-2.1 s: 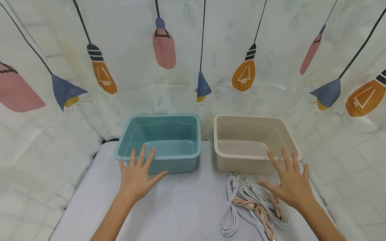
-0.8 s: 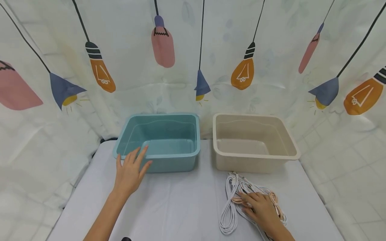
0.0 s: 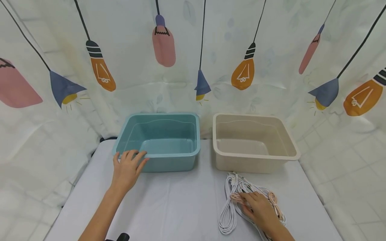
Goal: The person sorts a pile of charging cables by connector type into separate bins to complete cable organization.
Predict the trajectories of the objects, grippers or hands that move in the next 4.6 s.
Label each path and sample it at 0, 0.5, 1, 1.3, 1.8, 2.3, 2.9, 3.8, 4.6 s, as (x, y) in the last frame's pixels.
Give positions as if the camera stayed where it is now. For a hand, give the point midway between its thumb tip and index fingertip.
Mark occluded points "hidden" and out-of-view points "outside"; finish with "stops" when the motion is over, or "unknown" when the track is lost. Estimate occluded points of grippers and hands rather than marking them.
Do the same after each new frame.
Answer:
small coiled pink cable: (241, 199) (238, 192) (234, 182) (230, 176) (223, 164) (217, 153) (207, 140) (187, 123) (180, 148)
right hand: (237, 202) (235, 194) (230, 185) (226, 178) (221, 167) (213, 155) (202, 142) (182, 125) (174, 119)

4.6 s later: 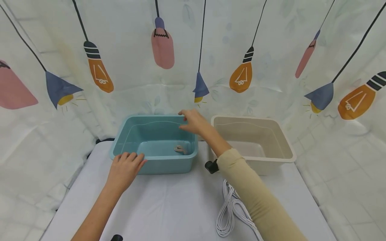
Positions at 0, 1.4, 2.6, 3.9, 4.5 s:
small coiled pink cable: hidden hidden (274, 212) (272, 205) (270, 203)
right hand: (173, 121) (209, 147) (245, 177) (266, 204) (264, 203)

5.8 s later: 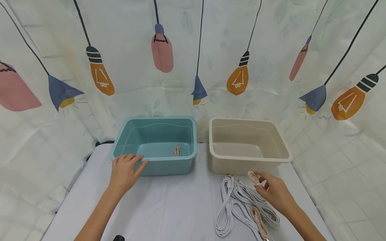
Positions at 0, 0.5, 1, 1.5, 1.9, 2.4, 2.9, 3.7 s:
small coiled pink cable: (256, 180) (245, 168) (230, 154) (218, 144) (206, 136) (192, 128) (183, 121) (187, 150)
right hand: (250, 181) (240, 169) (225, 156) (212, 145) (200, 137) (186, 130) (176, 122) (177, 121)

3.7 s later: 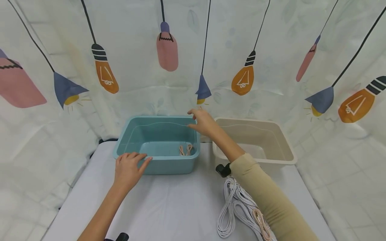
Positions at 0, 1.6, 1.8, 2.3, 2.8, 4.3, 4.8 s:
small coiled pink cable: (262, 224) (262, 224) (262, 224) (262, 224) (262, 224) (261, 216) (255, 205)
right hand: (181, 120) (226, 155) (232, 162) (242, 182) (248, 202) (251, 205) (247, 193)

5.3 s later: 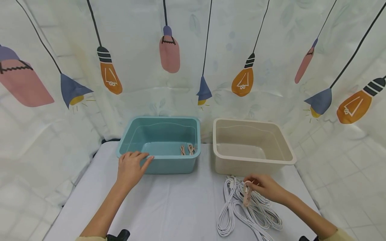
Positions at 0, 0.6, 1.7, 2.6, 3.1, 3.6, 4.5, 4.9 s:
small coiled pink cable: (247, 193) (237, 182) (212, 153) (193, 139) (184, 132) (159, 150) stops
right hand: (240, 186) (231, 175) (209, 149) (190, 131) (181, 122) (184, 123) (209, 140) (221, 152)

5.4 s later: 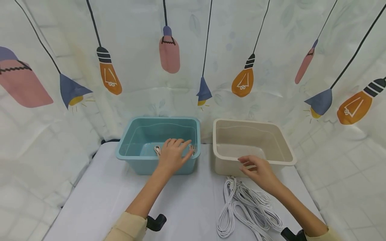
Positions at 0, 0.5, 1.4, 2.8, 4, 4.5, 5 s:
long bundled white cable: (260, 204) (260, 204) (260, 206) (268, 201) (277, 176) (276, 156) (270, 139)
left hand: (186, 148) (205, 151) (224, 159) stops
right hand: (235, 166) (244, 178) (249, 205) (259, 200) (270, 176) (270, 156) (264, 140)

